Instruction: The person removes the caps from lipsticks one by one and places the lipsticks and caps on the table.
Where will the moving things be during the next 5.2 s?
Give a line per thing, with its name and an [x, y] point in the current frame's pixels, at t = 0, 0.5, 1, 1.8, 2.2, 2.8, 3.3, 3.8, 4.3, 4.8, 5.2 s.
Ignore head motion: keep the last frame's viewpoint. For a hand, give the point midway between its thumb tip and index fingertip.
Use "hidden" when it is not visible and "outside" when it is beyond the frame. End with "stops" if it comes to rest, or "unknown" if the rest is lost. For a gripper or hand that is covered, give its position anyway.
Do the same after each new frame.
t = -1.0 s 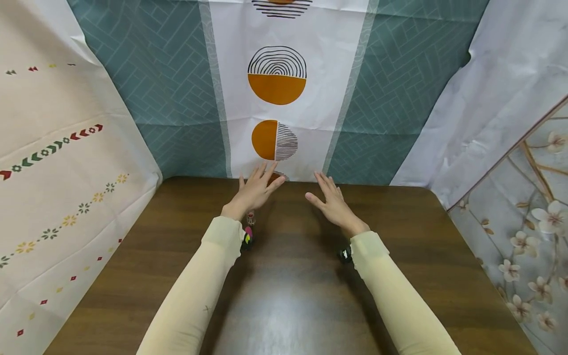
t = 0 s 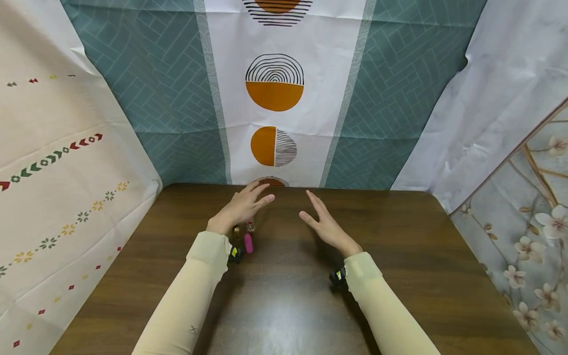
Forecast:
rose gold lipstick: [251, 230] [251, 230] [251, 230] hidden hidden [260, 227] [272, 228] [277, 229] [283, 230] [288, 227] [294, 223]
clear lipstick cap: [250, 225] [250, 225] [250, 225] hidden hidden [259, 221] [270, 223] [276, 223] [283, 220] [291, 216] [296, 211]
left hand: [268, 190] [267, 202] [264, 213] [260, 223] [256, 224] [260, 218] [273, 220] [279, 218] [287, 211] [296, 204] [300, 200]
right hand: [301, 201] [299, 204] [290, 209] [285, 215] [280, 217] [277, 223] [274, 227] [275, 230] [278, 230] [284, 225] [289, 221]

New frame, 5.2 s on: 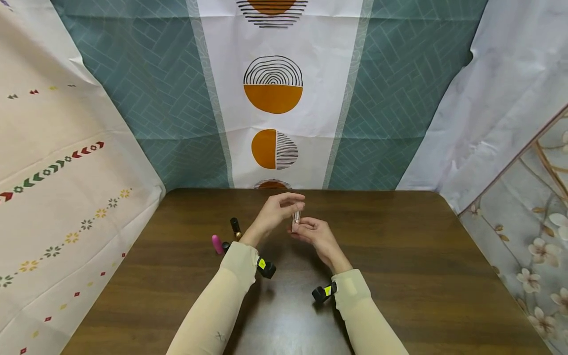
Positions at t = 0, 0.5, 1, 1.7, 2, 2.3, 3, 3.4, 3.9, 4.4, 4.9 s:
rose gold lipstick: [296, 227] [299, 228] [307, 229] [306, 230] [318, 224] [329, 219] [341, 213] [346, 212] stops
clear lipstick cap: [296, 215] [300, 214] [308, 215] [302, 205] [307, 208] [311, 214] [329, 218] [331, 220] stops
left hand: [301, 203] [304, 203] [310, 203] [305, 192] [308, 194] [312, 202] [331, 208] [335, 209] [337, 210] stops
right hand: [290, 225] [295, 225] [301, 225] [303, 232] [313, 228] [325, 223] [337, 217] stops

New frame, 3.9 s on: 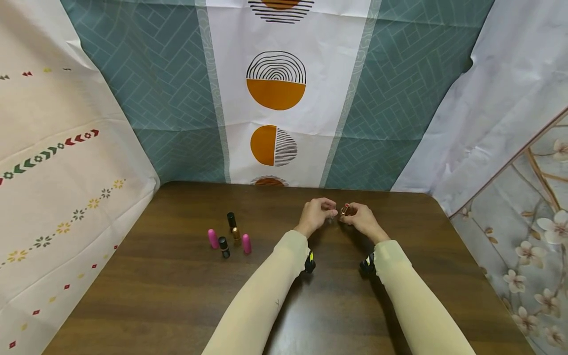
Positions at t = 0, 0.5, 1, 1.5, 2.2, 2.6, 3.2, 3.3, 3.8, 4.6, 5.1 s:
left hand: [334, 209] [335, 211] [335, 213] [330, 202] [317, 192] [311, 189] [303, 188] [301, 189] [280, 187] [263, 198] [256, 211]
right hand: [340, 216] [338, 218] [337, 218] [340, 211] [344, 193] [334, 190] [325, 191] [324, 193] [315, 203] [305, 211] unknown

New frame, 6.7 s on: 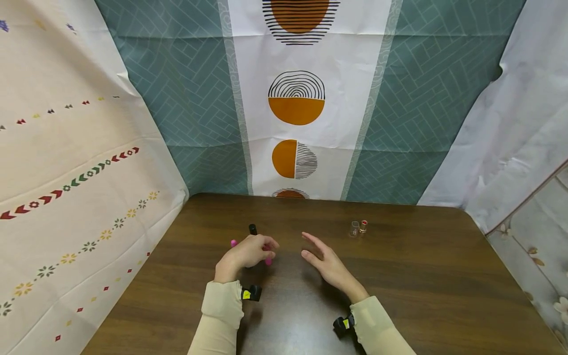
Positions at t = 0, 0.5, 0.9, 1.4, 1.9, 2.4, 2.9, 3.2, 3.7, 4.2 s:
pink lipstick: [269, 262] [273, 263] [281, 263] [287, 263] [294, 265] [296, 266] [297, 262] [297, 261] [305, 257] [312, 257]
pink lipstick cap: [267, 250] [271, 252] [277, 252] [284, 251] [291, 252] [296, 251] [298, 247] [299, 244] [306, 240] [312, 239]
left hand: [274, 253] [275, 251] [280, 250] [285, 247] [293, 245] [299, 240] [304, 238] [303, 239] [310, 233] [315, 231]
right hand: [300, 243] [298, 246] [295, 249] [292, 253] [291, 257] [292, 259] [293, 257] [293, 256] [301, 251] [307, 250]

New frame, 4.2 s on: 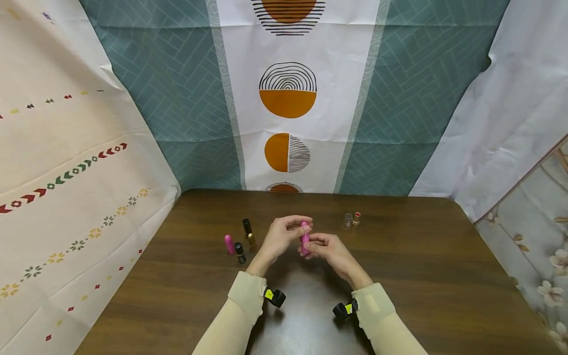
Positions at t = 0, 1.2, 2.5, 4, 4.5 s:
pink lipstick: [305, 250] [318, 234] [343, 223] [358, 230] [358, 229]
pink lipstick cap: [305, 233] [317, 217] [326, 220] [349, 230] [351, 230]
left hand: [309, 225] [318, 207] [329, 212] [351, 226] [353, 228]
right hand: [301, 244] [313, 232] [338, 222] [354, 234] [355, 234]

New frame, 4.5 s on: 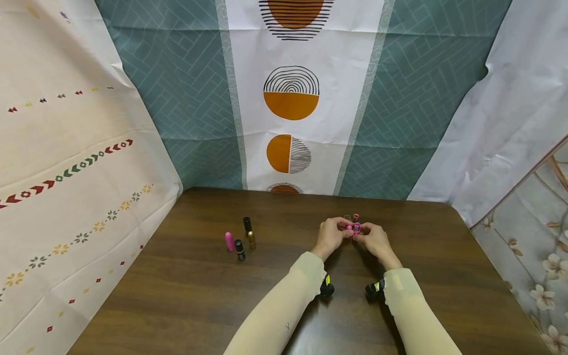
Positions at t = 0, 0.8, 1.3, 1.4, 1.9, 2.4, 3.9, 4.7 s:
left hand: [351, 229] [349, 231] [345, 223] [345, 223] [336, 214] [321, 209] [290, 206] [262, 209]
right hand: [353, 235] [352, 235] [356, 232] [355, 227] [359, 212] [338, 212] [316, 221] [309, 226]

